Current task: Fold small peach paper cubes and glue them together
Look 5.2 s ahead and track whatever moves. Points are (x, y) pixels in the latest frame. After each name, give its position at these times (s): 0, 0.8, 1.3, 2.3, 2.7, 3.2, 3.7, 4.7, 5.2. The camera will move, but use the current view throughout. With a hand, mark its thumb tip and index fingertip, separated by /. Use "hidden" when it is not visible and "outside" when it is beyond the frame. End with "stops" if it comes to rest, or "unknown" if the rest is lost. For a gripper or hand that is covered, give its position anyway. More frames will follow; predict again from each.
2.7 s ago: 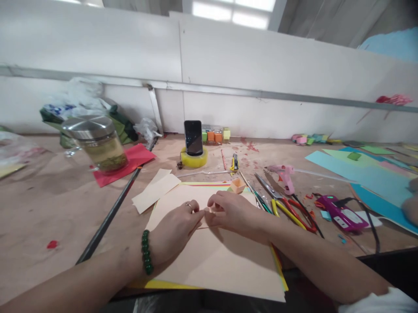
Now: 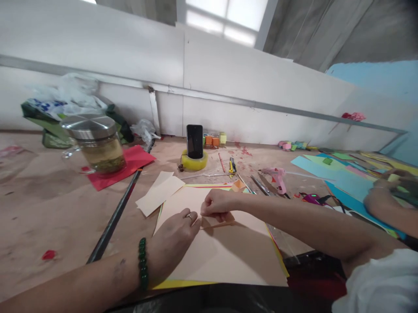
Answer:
small peach folding paper: (210, 221) (213, 218) (210, 220) (216, 219) (218, 218) (218, 214) (215, 196) (215, 211) (219, 200)
left hand: (191, 230)/(198, 232) (193, 231)/(202, 230) (201, 231)/(203, 234) (201, 235)/(207, 237) (203, 232)/(202, 240) (204, 219)/(203, 227) (210, 199)/(209, 206) (225, 204)/(218, 223) (217, 203)/(219, 200)
right hand: (204, 215)/(212, 217) (216, 209)/(225, 211) (212, 219)/(221, 216) (228, 227)/(239, 220) (240, 220)/(242, 216) (231, 219)/(232, 218) (218, 188)/(220, 186) (221, 200)/(216, 205) (222, 198)/(217, 197)

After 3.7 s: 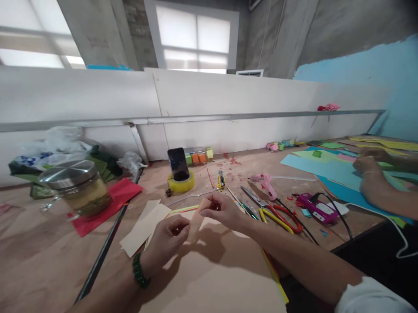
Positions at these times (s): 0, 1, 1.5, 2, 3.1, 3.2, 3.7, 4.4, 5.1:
small peach folding paper: (197, 221) (196, 239) (200, 226) (200, 232) (204, 247) (202, 247) (200, 246) (200, 245) (195, 247)
left hand: (192, 226)/(194, 234) (204, 230)/(205, 251) (198, 230)/(204, 224) (199, 233)/(209, 234) (199, 276)/(204, 252) (197, 279)/(203, 252) (198, 288)/(202, 256) (198, 284)/(203, 251) (186, 279)/(196, 254)
right hand: (198, 213)/(203, 208) (198, 228)/(198, 232) (202, 224)/(197, 223) (200, 230)/(202, 231) (214, 251)/(215, 259) (216, 252)/(216, 261) (199, 235)/(207, 240) (214, 237)/(227, 238) (198, 239)/(205, 249)

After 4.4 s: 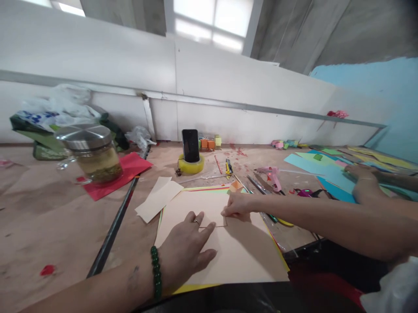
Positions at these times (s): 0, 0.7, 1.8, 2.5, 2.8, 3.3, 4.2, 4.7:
small peach folding paper: (210, 220) (206, 220) (207, 218) (204, 220) (207, 218) (204, 218) (200, 211) (203, 213)
left hand: (209, 250)/(213, 225) (199, 246)/(207, 226) unknown
right hand: (223, 215)/(237, 216) (209, 214)/(215, 224) (219, 212)/(228, 213) (201, 215)/(213, 221) (223, 213)/(236, 221) (217, 212)/(217, 215) (205, 222)/(206, 224) (221, 221)/(222, 221)

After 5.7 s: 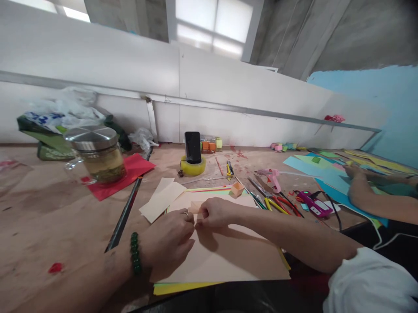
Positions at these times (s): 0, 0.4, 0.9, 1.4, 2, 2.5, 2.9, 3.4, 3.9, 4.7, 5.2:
small peach folding paper: (199, 213) (204, 214) (209, 214) (211, 206) (207, 226) (202, 230) (203, 230) (204, 220) (204, 219) (196, 215) (197, 205)
left hand: (188, 238)/(185, 247) (187, 241)/(184, 249) (186, 238)/(184, 248) (193, 224)/(199, 219) (196, 225)/(206, 220) (190, 217)/(199, 198) (187, 218)/(198, 197) (194, 233)/(204, 230) (198, 243)/(195, 250) (189, 211)/(189, 215) (191, 211)/(183, 209)
right hand: (199, 226)/(205, 225) (210, 225)/(220, 226) (232, 215)/(241, 216) (220, 208)/(208, 190) (216, 237)/(200, 211) (220, 219)/(216, 226) (218, 225)/(212, 232) (213, 218)/(207, 211) (215, 223)/(212, 194) (213, 213)/(205, 212) (209, 212)/(198, 215)

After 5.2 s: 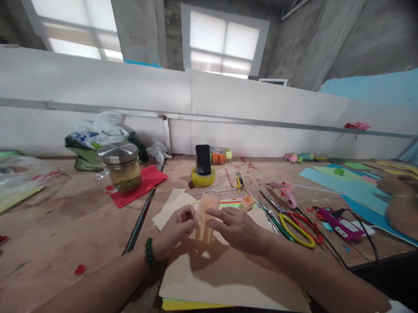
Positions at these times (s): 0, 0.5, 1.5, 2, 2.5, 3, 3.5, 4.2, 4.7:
small peach folding paper: (206, 217) (212, 222) (215, 230) (214, 228) (215, 230) (213, 230) (216, 229) (214, 227) (216, 237)
left hand: (200, 223)/(193, 221) (200, 221)/(201, 205) (200, 238)/(206, 244) (205, 239)/(208, 244) (207, 231)/(206, 235) (208, 239)/(213, 240) (206, 248)/(210, 252) (201, 243)/(203, 244) (192, 238)/(203, 244)
right hand: (218, 226)/(207, 228) (232, 222)/(223, 230) (233, 231)/(221, 234) (223, 237)/(222, 235) (223, 234)/(230, 239) (223, 233)/(223, 231) (234, 245)/(225, 242) (221, 218)/(219, 212) (232, 230)/(223, 231)

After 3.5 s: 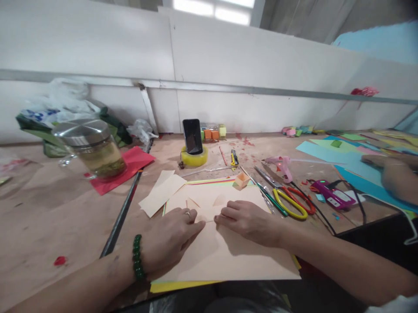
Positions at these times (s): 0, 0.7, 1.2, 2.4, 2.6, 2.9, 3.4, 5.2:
small peach folding paper: (206, 210) (205, 208) (206, 218) (203, 216) (203, 214) (202, 212) (199, 208) (210, 198)
left hand: (196, 230)/(201, 232) (191, 225)/(193, 226) (182, 221)/(193, 225) (203, 244)/(201, 230) (199, 233)/(201, 226) (194, 228)/(200, 225) (189, 213)/(190, 214) unknown
right hand: (225, 224)/(217, 221) (212, 198)/(211, 193) (223, 210)/(214, 212) (222, 218)/(212, 222) (216, 222)/(210, 221) (214, 220)/(208, 221) (211, 209)/(208, 200) (222, 203)/(219, 210)

